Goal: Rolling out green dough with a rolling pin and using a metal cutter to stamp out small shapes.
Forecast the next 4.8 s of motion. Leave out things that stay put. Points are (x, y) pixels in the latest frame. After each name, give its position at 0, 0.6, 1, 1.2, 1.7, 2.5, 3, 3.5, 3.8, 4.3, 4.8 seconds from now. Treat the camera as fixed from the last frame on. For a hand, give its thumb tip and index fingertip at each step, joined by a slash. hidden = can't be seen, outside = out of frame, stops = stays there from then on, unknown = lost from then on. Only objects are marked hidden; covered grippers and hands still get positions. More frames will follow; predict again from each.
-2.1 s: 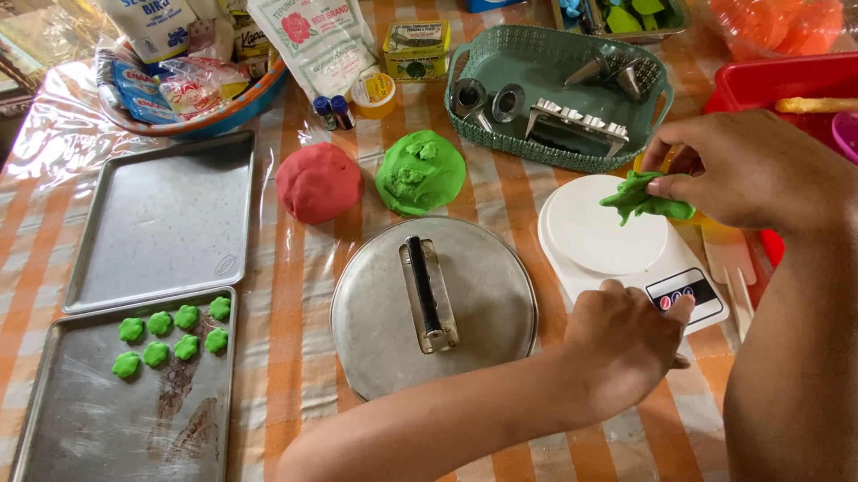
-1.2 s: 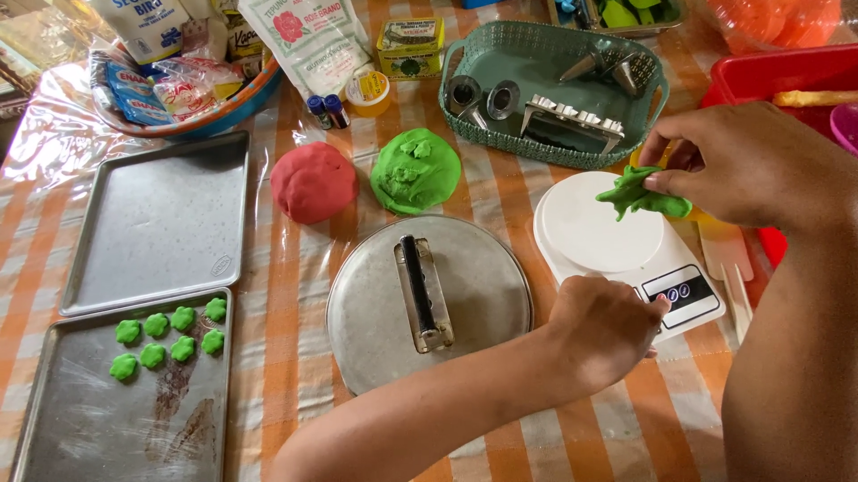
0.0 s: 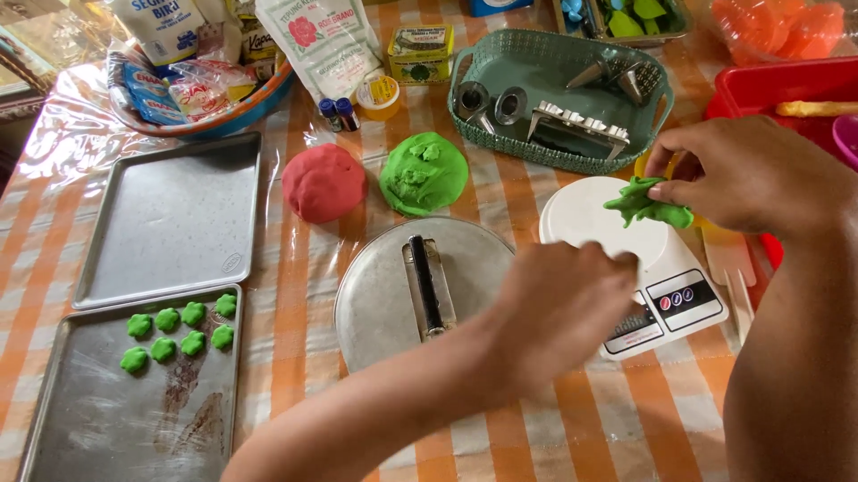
ragged green dough scrap: (648, 204) (645, 215) (636, 212) (637, 213) (619, 221) stops
metal cutter with black handle: (428, 288) (428, 288) (428, 288) (428, 288) (428, 288) (428, 291) (426, 292) (422, 291) (416, 287) (457, 272) (455, 276)
left hand: (645, 320)/(606, 283) (432, 213)/(385, 225) (423, 272)/(402, 249) (426, 274)/(409, 242) (429, 276)/(418, 240) (403, 351)/(385, 265) (409, 342)/(386, 265) (407, 337)/(387, 266) (405, 334)/(385, 272) (408, 361)/(396, 256) (407, 363)/(394, 264)
right hand: (654, 191)/(658, 187) (647, 207)/(653, 202) (640, 203)/(643, 200) (644, 204)/(648, 200) (671, 178)/(647, 184) (408, 281)/(421, 232) (419, 278)/(426, 230) (424, 273)/(428, 230) (428, 267)/(435, 227) (473, 253)/(471, 216) (471, 267)/(494, 212)

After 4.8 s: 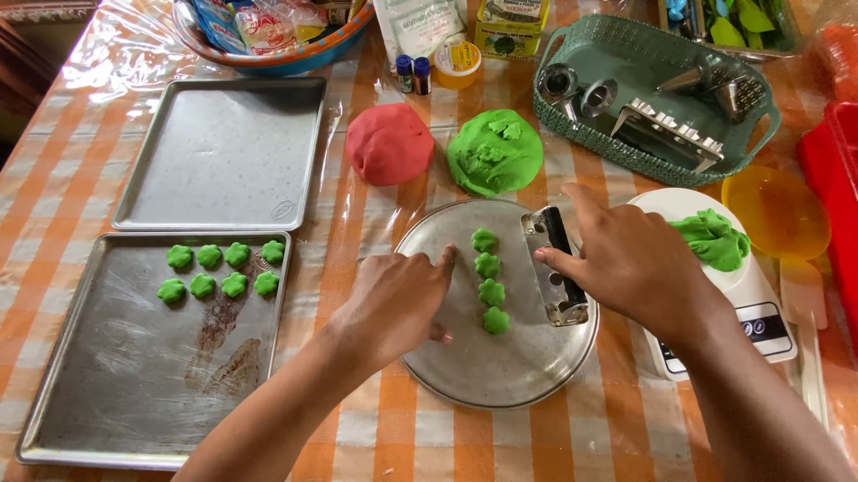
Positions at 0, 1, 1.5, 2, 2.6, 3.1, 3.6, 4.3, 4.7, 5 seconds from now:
green dough flower: (495, 320) (494, 328) (535, 294) (534, 283) (527, 248) (520, 231) (511, 228) (263, 300) (238, 306) (171, 266)
green dough flower: (491, 292) (491, 292) (491, 292) (493, 291) (496, 279) (480, 234) (467, 235) (175, 311) (168, 333) (134, 287)
left hand: (448, 344)/(450, 242) (447, 318)/(439, 300) (481, 312)/(463, 291) (501, 305)/(478, 289) (494, 288)/(506, 281) (450, 192)/(474, 194) (453, 202)/(468, 193) (167, 295)/(175, 275) (166, 320)/(166, 296) (135, 278)/(127, 255)
right hand: (540, 260)/(573, 206) (485, 348)/(501, 326) (534, 305)/(530, 293) (540, 291)/(538, 283) (529, 261)/(519, 249) (552, 203)/(516, 209) (539, 216)/(507, 211) (255, 294)/(247, 282) (237, 306)/(226, 296) (169, 263)/(156, 257)

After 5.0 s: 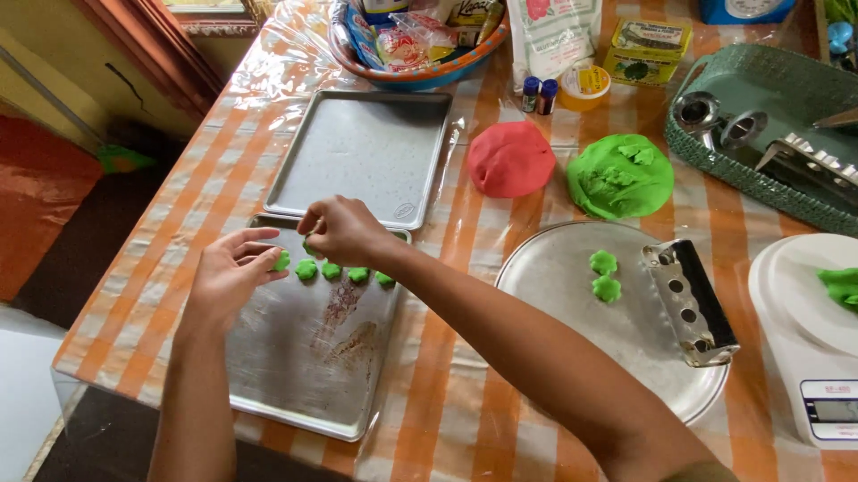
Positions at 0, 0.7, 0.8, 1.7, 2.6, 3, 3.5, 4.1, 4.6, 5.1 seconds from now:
green dough flower: (606, 288) (606, 288) (606, 288) (606, 288) (588, 296) (585, 307) (614, 283) (624, 267) (502, 270) (280, 234)
green dough flower: (603, 262) (603, 262) (603, 262) (603, 262) hidden hidden (568, 271) (573, 273) (426, 259) (256, 259)
left hand: (280, 252)/(275, 233) (271, 260)/(275, 233) (269, 257)/(273, 227) (592, 255)/(602, 240) (594, 275)/(628, 260) (577, 271)/(619, 253) (573, 273)/(566, 226) (552, 224)/(562, 228) (403, 248)/(420, 221) (256, 260)/(239, 231)
right hand: (310, 243)/(299, 237) (284, 239)/(280, 242) (287, 234)/(278, 237) (634, 282)/(643, 281) (594, 308)/(591, 278) (589, 318)/(578, 279) (616, 288)/(619, 262) (658, 222)/(626, 239) (498, 245)/(489, 237) (272, 230)/(265, 217)

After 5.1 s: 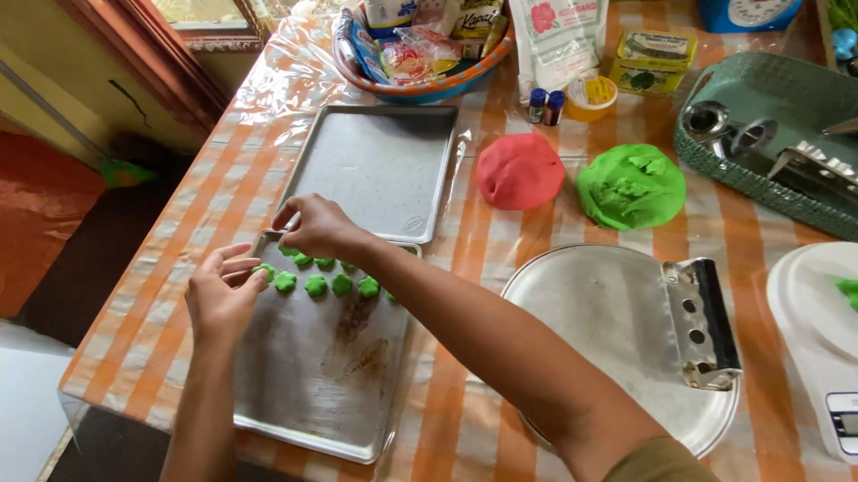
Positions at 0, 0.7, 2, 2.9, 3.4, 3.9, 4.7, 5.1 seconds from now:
metal cutter with black handle: (701, 324) (701, 324) (701, 324) (809, 217) outside outside stops
left hand: (264, 274)/(246, 245) (259, 272)/(253, 249) (435, 281)/(434, 274) (582, 391)/(583, 313) (682, 329)/(678, 284) (719, 342)/(716, 321) (599, 239)/(582, 235) (646, 232)/(571, 209)
right hand: (279, 243)/(272, 230) (273, 243)/(263, 247) (659, 264)/(710, 235) (811, 212)/(836, 191) outside outside (822, 300)/(841, 326) outside

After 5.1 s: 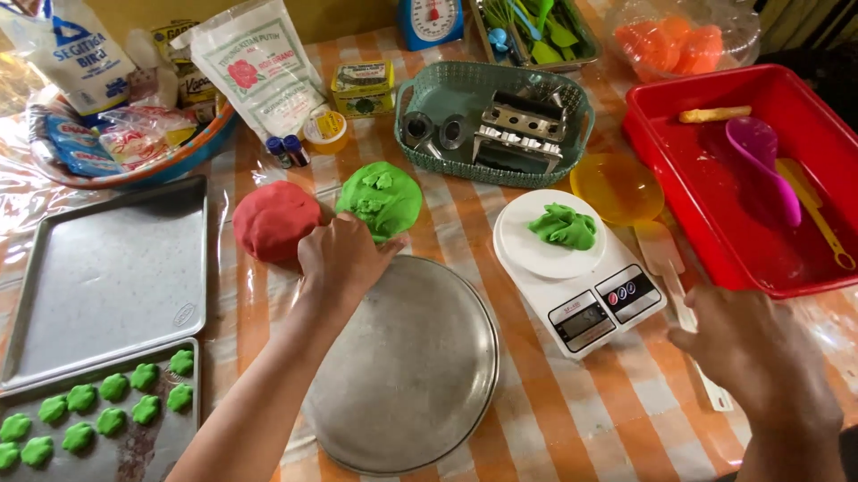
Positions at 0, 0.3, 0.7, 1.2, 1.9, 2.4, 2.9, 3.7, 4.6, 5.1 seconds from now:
white spatula: (680, 304) (680, 304) (676, 312) (681, 263) (405, 231) (390, 234) (400, 239) (456, 248) stops
green dough chunk: hidden hidden hidden hidden hidden (362, 238) (319, 211) (461, 225) (576, 208) (578, 207)
left hand: (408, 236)/(346, 238) (408, 229)/(353, 248) (393, 223)/(352, 230) (401, 227)/(337, 226) (360, 248)/(356, 244) (338, 254)/(342, 249) (315, 216)/(309, 229) (470, 246)/(441, 201) (462, 259)/(452, 250) (457, 255)/(447, 251)
right hand: (669, 333)/(697, 320) (677, 328)/(713, 339) (653, 323)/(676, 339) (693, 310)/(716, 323) (423, 247)/(435, 257) (405, 238)/(417, 247) (414, 246)/(426, 259) (473, 218)/(458, 210) (584, 206)/(591, 167) (607, 145)/(632, 187)

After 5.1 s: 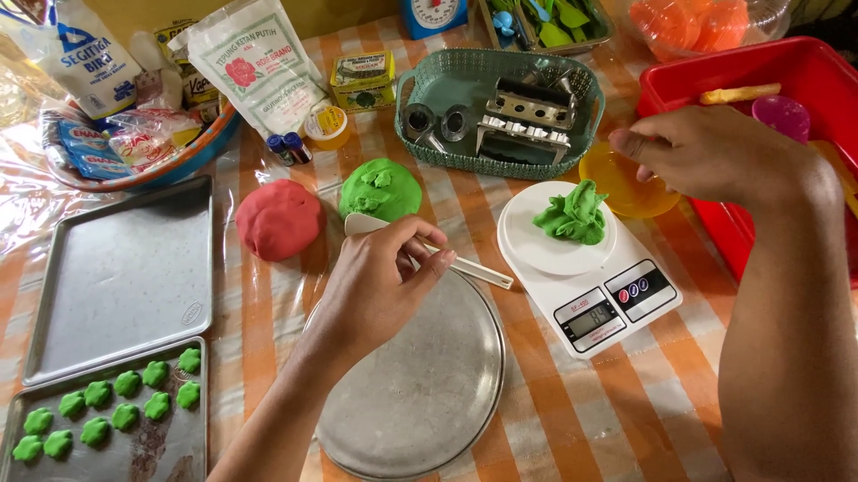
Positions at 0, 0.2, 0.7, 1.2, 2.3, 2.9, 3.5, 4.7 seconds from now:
white spatula: (434, 253) (434, 253) (434, 253) (434, 253) (434, 253) (416, 248) (426, 203) (421, 245)
green dough chunk: (585, 201) (585, 201) (560, 234) (551, 238) stops
left hand: (452, 256)/(442, 251) (451, 254)/(441, 251) (449, 254)/(438, 248) (444, 248)/(436, 243) (431, 235)/(385, 272) (349, 246)/(333, 244) (391, 200)/(353, 202) (331, 199)/(332, 192)
right hand: (613, 134)/(642, 179) (590, 193)/(592, 182) (549, 234)/(565, 232) (556, 182)/(599, 189) (607, 159)/(643, 166) (454, 274)/(467, 268) (463, 228)/(464, 227) (469, 251)/(461, 256)

